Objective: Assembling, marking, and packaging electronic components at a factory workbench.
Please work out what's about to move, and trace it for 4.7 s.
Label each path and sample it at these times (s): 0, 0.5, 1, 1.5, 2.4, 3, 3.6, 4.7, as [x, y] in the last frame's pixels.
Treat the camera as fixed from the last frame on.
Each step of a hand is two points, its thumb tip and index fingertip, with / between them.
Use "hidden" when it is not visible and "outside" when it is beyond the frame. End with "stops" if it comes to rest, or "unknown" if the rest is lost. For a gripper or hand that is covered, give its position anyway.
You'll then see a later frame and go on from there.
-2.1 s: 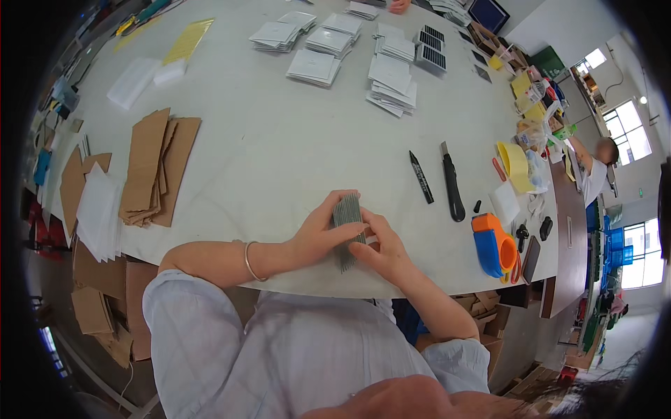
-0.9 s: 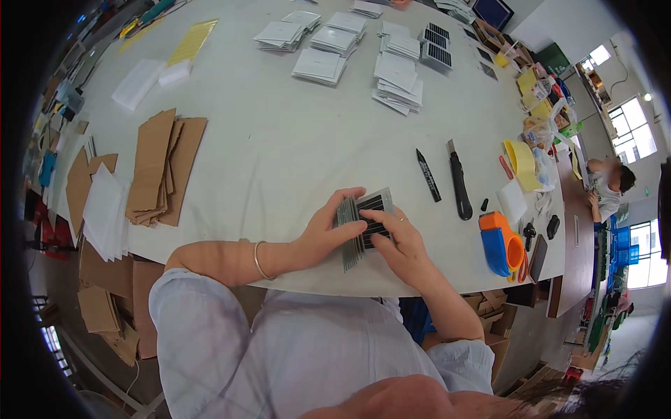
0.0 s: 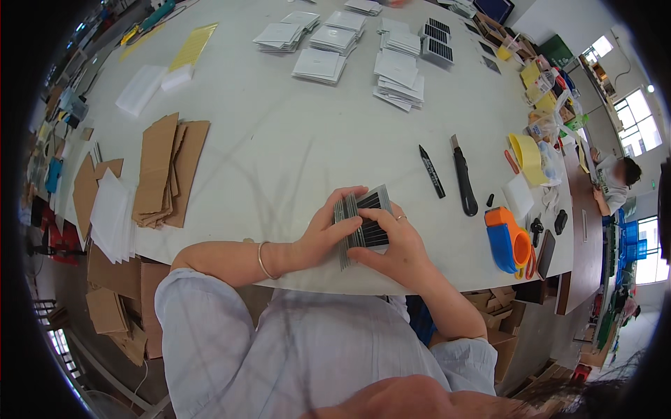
stack of small solar panels: [361, 222] [359, 222] [359, 221] [362, 222] [369, 221] [397, 232] [472, 316] [481, 360]
left hand: [354, 221]/[362, 190] [353, 220]/[362, 191] [357, 219]/[363, 190] [360, 219]/[366, 191] [362, 221]/[359, 186] [386, 253]/[400, 207] [448, 318]/[472, 287] [440, 279]/[472, 272]
right hand: [356, 253]/[364, 212] [355, 252]/[363, 212] [352, 253]/[357, 217] [353, 257]/[361, 217] [376, 254]/[385, 211] [395, 253]/[420, 214] [468, 319]/[473, 302] [479, 359]/[477, 364]

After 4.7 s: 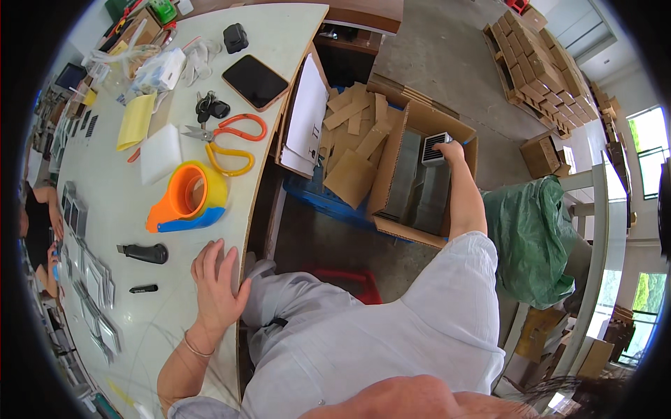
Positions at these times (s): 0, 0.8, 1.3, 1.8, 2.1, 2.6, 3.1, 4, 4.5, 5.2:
right hand: [435, 149]/[442, 149] [428, 144]/[436, 146] [426, 138]/[439, 140] [429, 131]/[439, 142] [436, 132]/[440, 143] [450, 149]/[448, 153] [441, 158]/[440, 162] [436, 153]/[440, 157] [429, 150]/[432, 153] [437, 145]/[435, 151]

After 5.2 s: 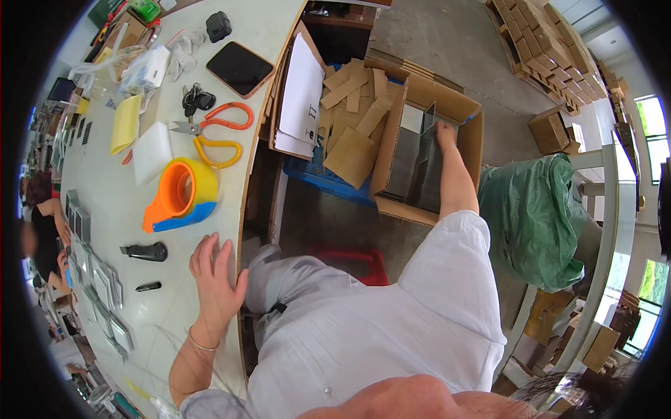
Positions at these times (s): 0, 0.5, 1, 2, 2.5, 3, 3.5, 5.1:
small solar panel with white back: [412, 118] [412, 118] [402, 105] [406, 118] [406, 118] [406, 118] [406, 118] [410, 124]
right hand: [435, 120]/[433, 125] [424, 109]/[427, 112] [394, 109]/[400, 110] [415, 124]/[423, 125] [420, 128]/[426, 126] [419, 142]/[430, 120] [422, 140]/[428, 121] [416, 130]/[415, 123]

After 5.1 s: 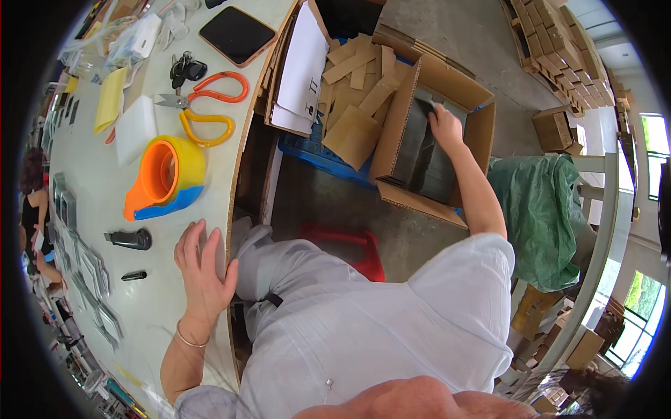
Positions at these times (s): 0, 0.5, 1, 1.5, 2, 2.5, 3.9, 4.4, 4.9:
small solar panel with white back: [425, 108] [412, 136] [418, 133] [402, 134] hidden hidden hidden hidden hidden
white foam block: [135, 129] [135, 129] [135, 129] [135, 129] [135, 129] [135, 129] [140, 115] [169, 348] [175, 357]
black utility knife: [129, 239] [129, 239] [129, 239] [129, 239] [129, 239] [129, 239] [129, 239] [129, 239] [134, 200]
left hand: [230, 262]/[215, 231] [228, 261]/[215, 228] [229, 260]/[215, 227] [230, 260]/[215, 228] [229, 262]/[214, 229] [225, 261]/[212, 231] [237, 302]/[221, 291] [183, 340]/[166, 339] [204, 344]/[179, 340]
right hand: [431, 115]/[430, 107] [421, 144]/[421, 139] [417, 134]/[417, 124] [400, 141]/[403, 134] [408, 110]/[415, 99] [397, 112]/[409, 100] [169, 101]/[147, 82] [184, 310]/[160, 326] [157, 186]/[131, 179]

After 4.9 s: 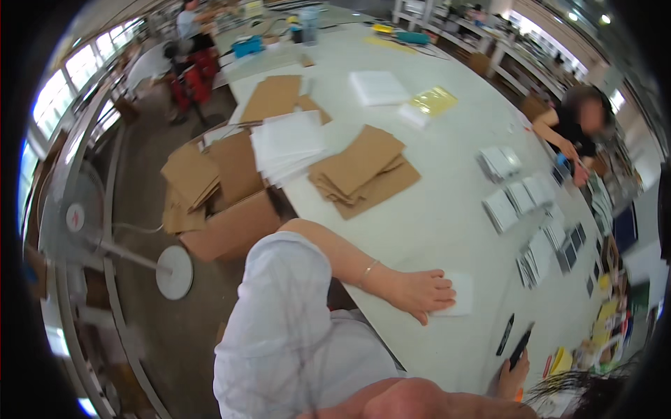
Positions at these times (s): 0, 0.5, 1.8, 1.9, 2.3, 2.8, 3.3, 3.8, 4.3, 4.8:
white foam block: [450, 293] [451, 289] [460, 279] [458, 278] [461, 282] [462, 284] [461, 281] [465, 284] stops
black utility knife: [520, 348] [535, 337] [485, 293] [490, 297] [489, 303] [472, 291] [468, 286] [466, 294] [464, 316] [479, 290]
left hand: [424, 319]/[447, 300] [429, 320]/[451, 300] [424, 302]/[445, 289] [424, 302]/[445, 289] [425, 298]/[447, 281] [428, 304]/[449, 283] stops
right hand: [508, 363]/[527, 348] [534, 345]/[541, 335] [479, 320]/[487, 297] [485, 322]/[493, 301] [483, 327]/[492, 306] [468, 320]/[475, 298] [464, 317]/[470, 293] [461, 332]/[467, 302] [458, 352]/[466, 321] [474, 322]/[481, 297]

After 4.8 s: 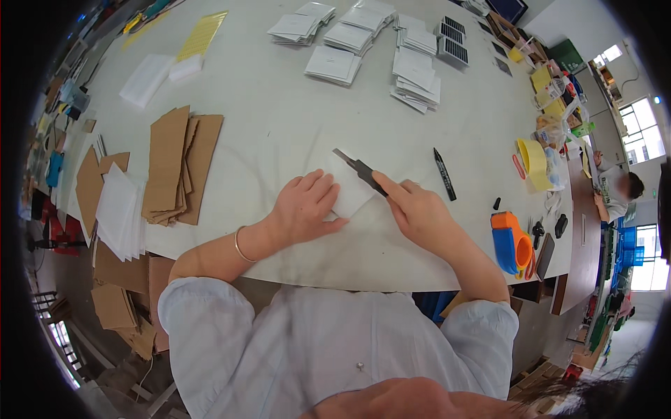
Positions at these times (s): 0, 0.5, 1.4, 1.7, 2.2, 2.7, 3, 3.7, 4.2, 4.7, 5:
white foam block: [347, 185] [346, 183] [348, 185] [347, 185] [341, 189] [269, 179] stops
narrow white foam strip: hidden hidden hidden hidden hidden [378, 185] [375, 194] [370, 197] [382, 207] [376, 207] [377, 205]
black utility knife: [367, 174] [356, 180] [406, 238] [401, 178] [384, 173] [403, 172] [402, 188] [399, 201] [389, 201] [392, 211] [394, 216]
left hand: [338, 219]/[335, 188] [338, 219]/[335, 189] [336, 218]/[334, 192] [344, 218]/[333, 195] [330, 222]/[323, 206] [269, 206]/[266, 188] [346, 214]/[343, 206] [355, 217]/[357, 211] [358, 216]/[367, 204] stops
right hand: [395, 203]/[379, 174] [384, 206]/[366, 178] [436, 258]/[418, 232] [400, 202]/[403, 179] [378, 190]/[378, 176] [403, 205]/[410, 178] [403, 216]/[409, 190] [414, 220]/[411, 189] [412, 223]/[401, 199] [422, 239]/[405, 210] [425, 247]/[409, 216]

